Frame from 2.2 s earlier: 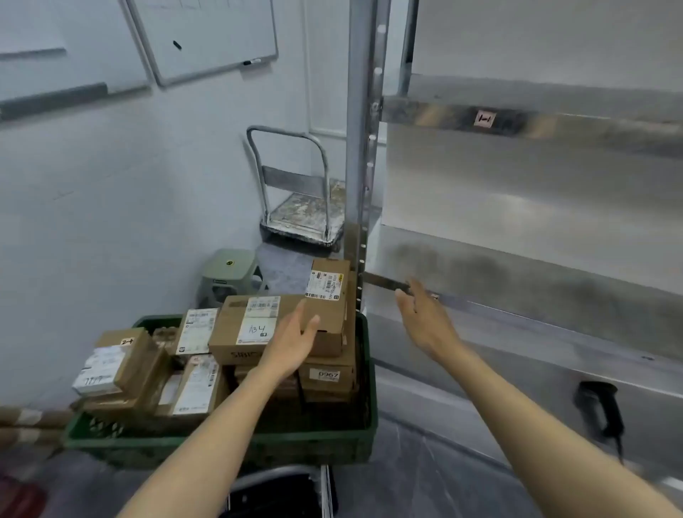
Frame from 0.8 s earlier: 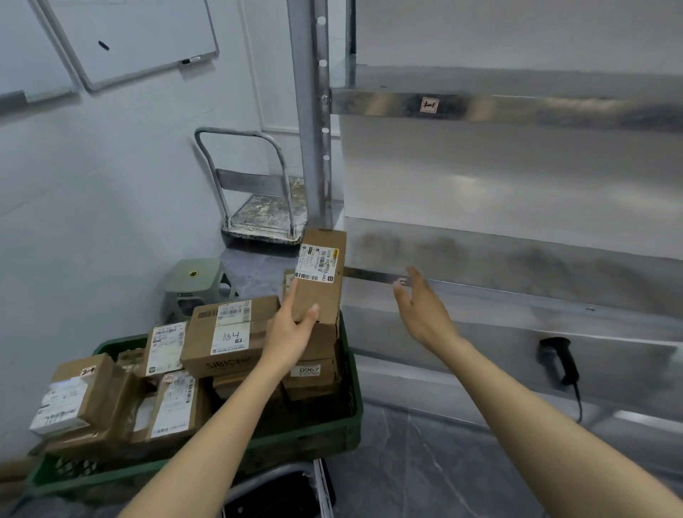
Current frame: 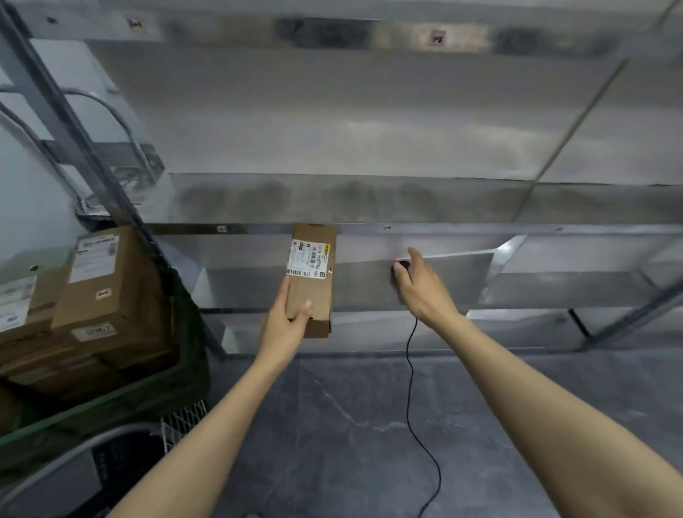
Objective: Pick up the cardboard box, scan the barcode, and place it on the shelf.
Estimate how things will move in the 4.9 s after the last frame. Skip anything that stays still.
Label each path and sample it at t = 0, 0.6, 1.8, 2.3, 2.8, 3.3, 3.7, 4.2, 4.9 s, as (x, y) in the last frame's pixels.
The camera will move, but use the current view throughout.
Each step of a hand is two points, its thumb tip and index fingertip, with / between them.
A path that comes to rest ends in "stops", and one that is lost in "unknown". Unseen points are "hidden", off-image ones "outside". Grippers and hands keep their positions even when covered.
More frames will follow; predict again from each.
small narrow cardboard box: (311, 278) (351, 288) (369, 273) (367, 277) (367, 278) (366, 281) (347, 294) (312, 293) (327, 279)
black corded barcode scanner: (401, 267) (401, 267) (405, 277) (404, 278) (406, 279) (417, 280) (418, 295) (422, 294) (431, 275)
left hand: (311, 300)/(287, 272) (352, 303)/(333, 286) (369, 287)/(355, 275) (367, 292)/(354, 279) (367, 292)/(353, 280) (368, 296)/(351, 282) (349, 312)/(331, 292) (304, 321)/(283, 283) (313, 307)/(294, 258)
right hand: (397, 262)/(411, 245) (420, 276)/(429, 266) (397, 266)/(404, 257) (398, 270)/(404, 258) (401, 271)/(403, 260) (412, 276)/(410, 260) (411, 289)/(412, 266) (409, 284)/(406, 245) (412, 275)/(386, 226)

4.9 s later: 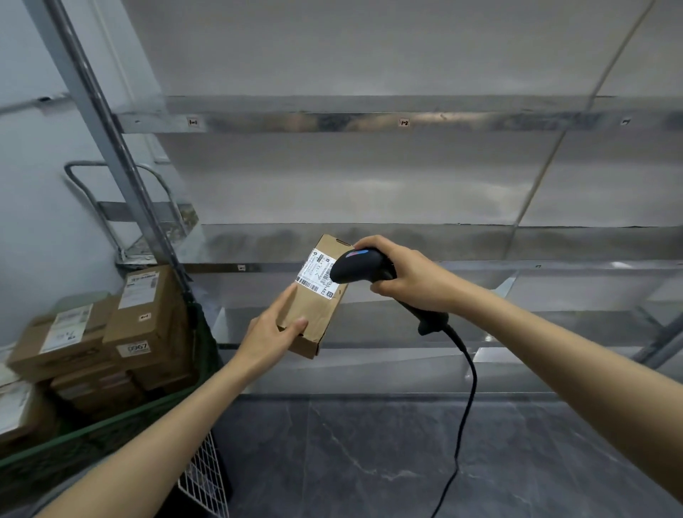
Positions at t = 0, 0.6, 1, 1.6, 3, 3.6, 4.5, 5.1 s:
small narrow cardboard box: (318, 293) (314, 290) (312, 293) (282, 293) (214, 251) (214, 243) (213, 231) (213, 233)
black corded barcode scanner: (386, 282) (384, 274) (381, 275) (357, 268) (269, 225) (263, 219) (250, 219) (248, 222)
left hand: (307, 315)/(294, 278) (302, 310)/(291, 274) (300, 312)/(289, 278) (275, 311)/(256, 282) (205, 253)/(194, 244) (207, 246)/(197, 240) (223, 250)/(215, 236) (196, 254)/(190, 241)
right hand: (375, 284)/(355, 249) (372, 276)/(353, 247) (368, 277)/(347, 249) (347, 268)/(333, 234) (264, 225)/(264, 201) (258, 220)/(258, 198) (247, 222)/(244, 196) (243, 222)/(241, 198)

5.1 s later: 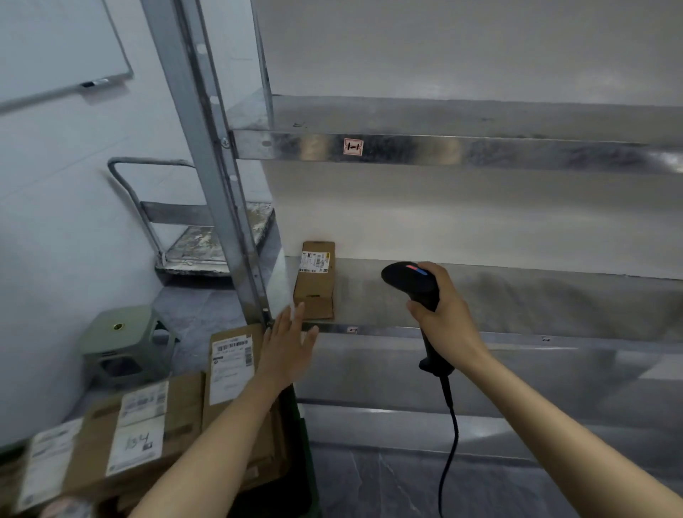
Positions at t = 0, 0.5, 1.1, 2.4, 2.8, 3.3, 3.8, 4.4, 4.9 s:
black corded barcode scanner: (425, 307) (380, 349) (349, 365) (341, 375) (338, 380) (338, 385) (382, 414) outside outside
long cardboard box labeled 0967: (235, 387) (235, 387) (244, 397) (248, 393) (248, 394) (244, 400) (265, 400) (400, 422) (480, 387)
left hand: (313, 326)/(298, 301) (217, 424)/(193, 405) (224, 444)/(203, 422) (238, 428)/(208, 404) (238, 431)/(209, 405) (230, 451)/(198, 422) (255, 483)/(218, 438) outside outside
right hand: (412, 304)/(413, 268) (365, 347)/(361, 308) (334, 365)/(332, 325) (326, 375)/(324, 336) (324, 379)/(322, 340) (324, 382)/(324, 344) (365, 406)/(366, 356) outside outside

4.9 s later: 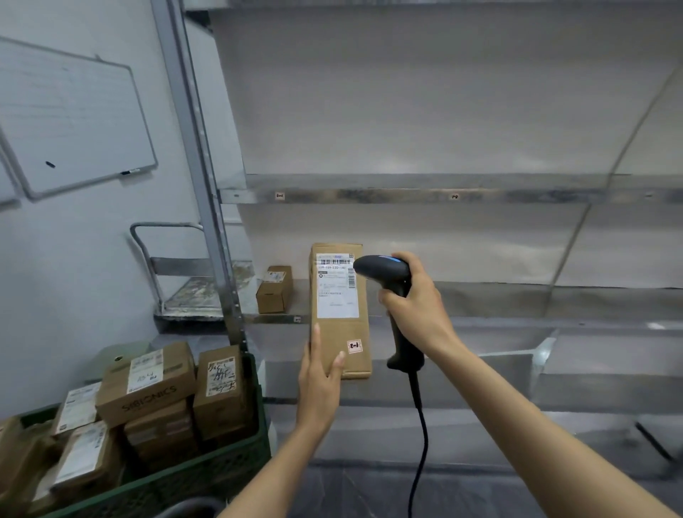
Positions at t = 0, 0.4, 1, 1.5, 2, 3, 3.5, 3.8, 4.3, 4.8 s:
black corded barcode scanner: (397, 302) (392, 299) (395, 296) (387, 290) (349, 272) (345, 268) (344, 270) (344, 273) (339, 273) (317, 278)
long cardboard box labeled 0967: (339, 309) (340, 306) (337, 308) (321, 311) (305, 294) (304, 293) (302, 290) (303, 284) stops
left hand: (341, 351)/(312, 321) (339, 347)/(312, 317) (340, 344)/(315, 316) (324, 327)/(305, 307) (301, 295)/(293, 286) (300, 295)/(283, 286) (303, 306)/(287, 293) (304, 296)/(289, 291) (297, 296)/(283, 287) (239, 340)/(230, 331)
right hand: (386, 292)/(386, 257) (382, 288)/(382, 255) (387, 287)/(385, 256) (381, 283)/(379, 257) (346, 266)/(346, 244) (340, 265)/(341, 246) (338, 266)/(340, 247) (337, 270)/(340, 251) (333, 270)/(335, 250) (311, 274)/(312, 254)

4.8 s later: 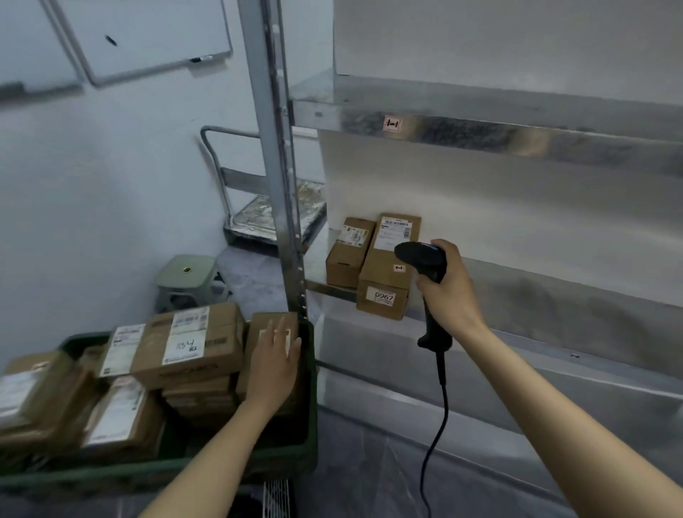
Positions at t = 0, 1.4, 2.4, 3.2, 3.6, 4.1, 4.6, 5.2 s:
black corded barcode scanner: (430, 285) (257, 312) (250, 323) (350, 373) (577, 510) outside outside outside
wide SIBIONICS cardboard box marked 134: (188, 342) (193, 341) (188, 339) (262, 340) (381, 399) (514, 418) (533, 413) (531, 417)
left hand: (297, 338)/(287, 317) (156, 341)/(147, 328) (152, 345)/(137, 327) (216, 352)/(199, 320) (343, 425)/(313, 373) (483, 448)/(443, 382) (502, 438)/(466, 376) (498, 443)/(462, 380)
right hand: (421, 275)/(428, 239) (249, 307)/(251, 274) (244, 315)/(248, 282) (338, 358)/(349, 314) (555, 484)/(578, 427) outside outside outside

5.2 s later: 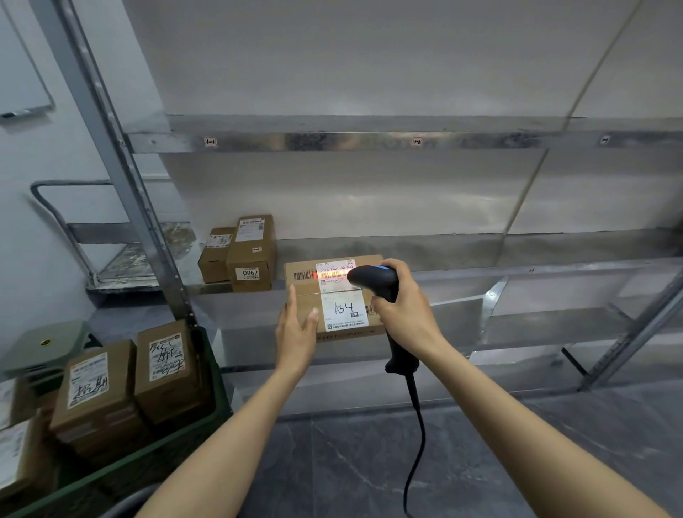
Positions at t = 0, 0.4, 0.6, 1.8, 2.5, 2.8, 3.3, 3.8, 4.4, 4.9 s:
black corded barcode scanner: (388, 309) (402, 304) (413, 297) (371, 234) (366, 233) (368, 232) (371, 233) (370, 234) stops
wide SIBIONICS cardboard box marked 134: (339, 297) (344, 299) (348, 297) (319, 252) (317, 252) (317, 251) (316, 249) (310, 239) (305, 234) (304, 230)
left hand: (313, 307)/(288, 283) (318, 309)/(293, 285) (322, 307)/(297, 283) (304, 244)/(286, 246) (300, 251)/(285, 242) (301, 247)/(284, 243) (337, 269)/(326, 262) (331, 254)/(319, 245) (326, 251)/(315, 235) (319, 248)/(308, 231)
right hand: (380, 300)/(373, 268) (393, 297)/(389, 264) (405, 290)/(399, 257) (364, 230)/(364, 209) (361, 230)/(359, 212) (362, 229)/(360, 211) (365, 230)/(365, 212) (364, 231)/(364, 213) (355, 228)/(357, 210) (358, 230)/(359, 210)

